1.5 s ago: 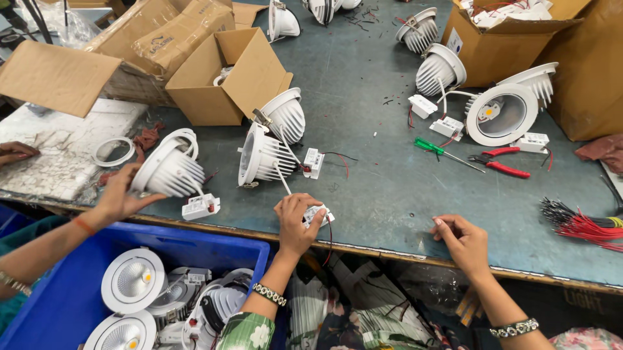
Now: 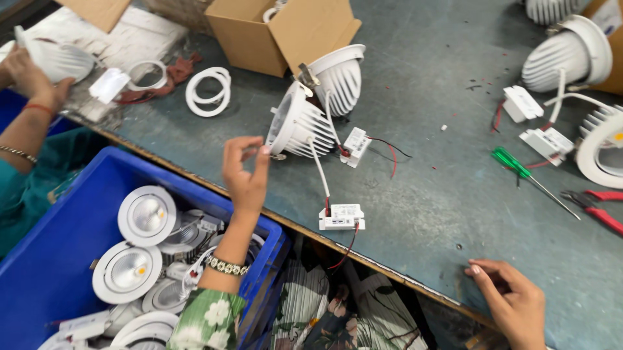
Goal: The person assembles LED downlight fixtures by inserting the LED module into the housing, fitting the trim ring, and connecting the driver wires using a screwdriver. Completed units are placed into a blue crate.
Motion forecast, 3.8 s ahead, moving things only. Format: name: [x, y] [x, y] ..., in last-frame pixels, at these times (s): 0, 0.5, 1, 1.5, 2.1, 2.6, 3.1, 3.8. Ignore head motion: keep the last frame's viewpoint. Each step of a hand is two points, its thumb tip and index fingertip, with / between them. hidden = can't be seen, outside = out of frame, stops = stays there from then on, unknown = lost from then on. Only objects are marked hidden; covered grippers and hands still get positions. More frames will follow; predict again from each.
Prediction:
white finned LED downlight: [300, 124] [292, 126] [367, 170] [398, 157] [396, 149] stops
white LED driver box with wires: [342, 217] [342, 217] [362, 279] [388, 252] [412, 237] stops
reddish-brown cloth rag: hidden hidden [293, 103] [293, 103] [293, 103] [320, 117] [310, 130] [306, 141]
left hand: [269, 148]/[260, 140] [318, 157]/[300, 142] [381, 212]/[377, 183] [430, 217]/[414, 163] [306, 121]/[304, 116] [317, 130]/[316, 118] [305, 138]/[305, 127] [301, 127]/[302, 125]
right hand: [477, 270]/[475, 263] [474, 265]/[473, 264] [449, 258]/[450, 252] [446, 266]/[445, 259] [444, 259]/[443, 251] [439, 320]/[436, 312] outside [415, 179]/[419, 157]

